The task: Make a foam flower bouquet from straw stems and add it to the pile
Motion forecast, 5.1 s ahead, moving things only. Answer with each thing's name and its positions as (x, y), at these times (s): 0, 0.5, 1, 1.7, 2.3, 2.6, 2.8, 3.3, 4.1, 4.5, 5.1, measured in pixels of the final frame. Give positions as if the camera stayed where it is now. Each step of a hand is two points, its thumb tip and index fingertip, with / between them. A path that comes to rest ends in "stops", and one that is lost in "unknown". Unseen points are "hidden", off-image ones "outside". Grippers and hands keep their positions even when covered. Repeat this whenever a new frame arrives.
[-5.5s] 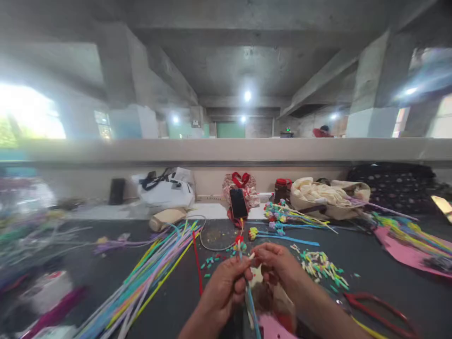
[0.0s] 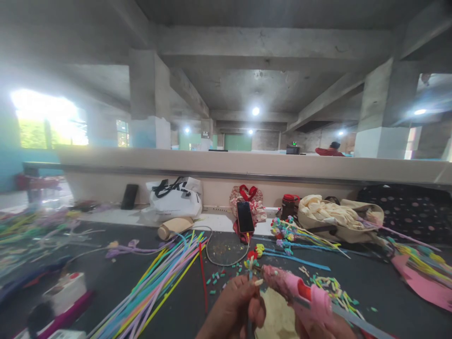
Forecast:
red foam flower on blue stem: (251, 276) (250, 276) (252, 274) (258, 286) (268, 305) (269, 308) (270, 308) (271, 308) (272, 308) (271, 304) (257, 282)
pink hot glue gun: hidden hidden (280, 328) outside outside outside outside outside outside outside hidden
small cream foam piece: (258, 282) (258, 280) (258, 278) (272, 285) hidden hidden hidden hidden hidden hidden hidden
left hand: (254, 280)/(252, 318) (256, 278)/(253, 312) (256, 279)/(254, 307) (267, 284)/(274, 305) (279, 310)/(287, 334) (280, 317)/outside (280, 317)/outside (279, 315)/outside (279, 317)/outside (278, 314)/outside (261, 281)/(269, 292)

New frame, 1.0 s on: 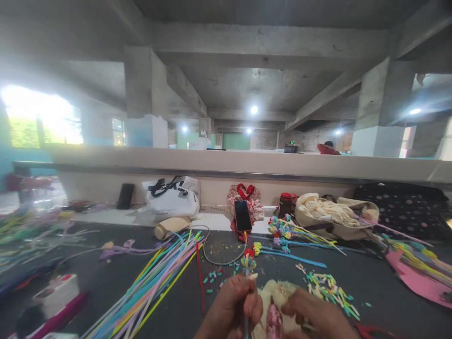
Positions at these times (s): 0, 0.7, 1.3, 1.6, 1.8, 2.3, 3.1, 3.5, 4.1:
red foam flower on blue stem: (247, 272) (254, 284) (264, 303) (265, 305) (266, 306) (266, 305) (268, 306) (267, 302) (253, 280)
pink hot glue gun: (275, 325) outside outside outside outside outside outside outside hidden
small cream foam piece: (254, 276) (267, 282) hidden hidden hidden hidden hidden hidden hidden
left hand: (252, 277)/(249, 305) (263, 282)/(269, 303) (274, 307)/(282, 331) (275, 314)/(285, 337) (275, 314)/(285, 338) (275, 312)/(285, 337) (274, 315)/outside (274, 311)/(283, 338) (256, 279)/(265, 289)
right hand: (286, 313)/(285, 318) (273, 283)/(275, 291) (273, 279)/(275, 287) (272, 283)/(273, 291) (273, 285)/(275, 293) (274, 289)/(275, 296) (282, 286)/(280, 295) (278, 284)/(276, 291) (267, 324)/(266, 338)

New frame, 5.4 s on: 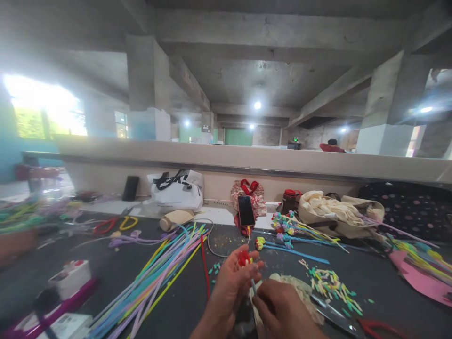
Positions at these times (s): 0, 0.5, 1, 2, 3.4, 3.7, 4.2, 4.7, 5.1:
red foam flower on blue stem: (251, 277) (247, 276) (247, 276) (265, 261) (275, 282) (274, 283) (272, 279) (255, 276) (255, 280)
scissors with red and yellow handles: (355, 326) (355, 326) (355, 326) (355, 326) (355, 326) (355, 326) (355, 326) (355, 326) outside
left hand: (258, 264)/(248, 248) (259, 265)/(252, 258) (256, 262)/(254, 262) (244, 254)/(246, 255) (279, 285)/(282, 301) (280, 287)/(282, 302) (274, 283)/(276, 296) (258, 269)/(262, 275) (258, 271)/(261, 274)
right hand: (259, 299)/(259, 311) (256, 306)/(258, 319) (256, 309)/(257, 319) (265, 282)/(271, 300) (285, 267)/(277, 262) (284, 267)/(278, 265) (293, 255)/(282, 250) (371, 328)/(355, 319) outside/(373, 332)

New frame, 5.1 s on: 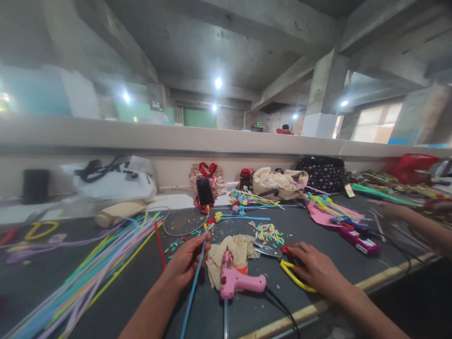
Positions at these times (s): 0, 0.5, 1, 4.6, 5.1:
red foam flower on blue stem: (204, 245) (205, 242) (207, 238) (198, 223) (201, 220)
scissors with red and yellow handles: (284, 260) (287, 260) hidden (235, 199) (233, 200)
left hand: (208, 237)/(210, 239) (208, 237)/(210, 240) (209, 234)/(212, 240) (202, 226)/(194, 236) (207, 225)/(196, 232)
right hand: (297, 268)/(286, 253) (312, 264)/(286, 242) unknown

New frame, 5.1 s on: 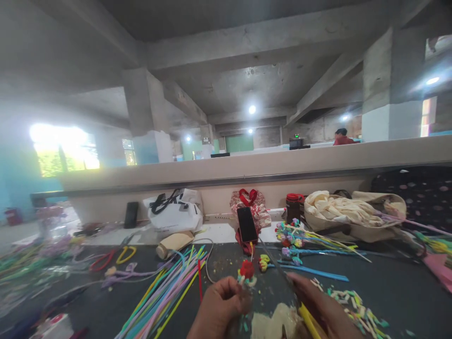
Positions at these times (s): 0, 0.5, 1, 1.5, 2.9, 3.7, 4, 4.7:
red foam flower on blue stem: (245, 282) (249, 287) (250, 290) (250, 291) (254, 295) (249, 287) stops
scissors with red and yellow handles: (297, 297) (282, 301) (281, 306) (282, 305) (303, 306) (301, 303) (287, 306) (284, 307)
left hand: (254, 296)/(239, 302) (259, 302)/(248, 309) (259, 307)/(248, 314) (263, 305)/(248, 314) (258, 304)/(248, 313) (256, 299)/(250, 315) (254, 301)/(249, 313) (254, 302)/(251, 314)
right hand: (300, 325)/(285, 277) (288, 338)/(277, 291) outside/(274, 294) (289, 338)/(277, 292) outside/(288, 289) (302, 326)/(285, 285) (297, 336)/(282, 293) (297, 332)/(279, 294)

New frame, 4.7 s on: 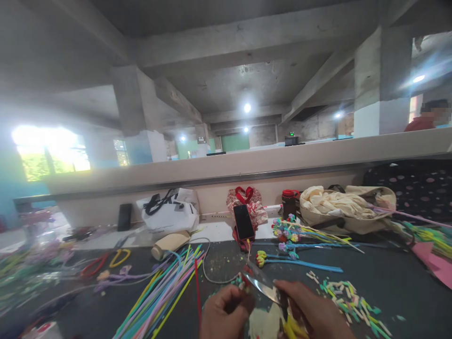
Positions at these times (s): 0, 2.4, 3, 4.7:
red foam flower on blue stem: (245, 285) (238, 291) (234, 286) outside
left hand: (251, 298)/(248, 310) (241, 287)/(243, 302) (236, 282)/(240, 295) unknown
right hand: (294, 325)/(276, 288) (308, 277)/(300, 281) (277, 259)/(279, 260) unknown

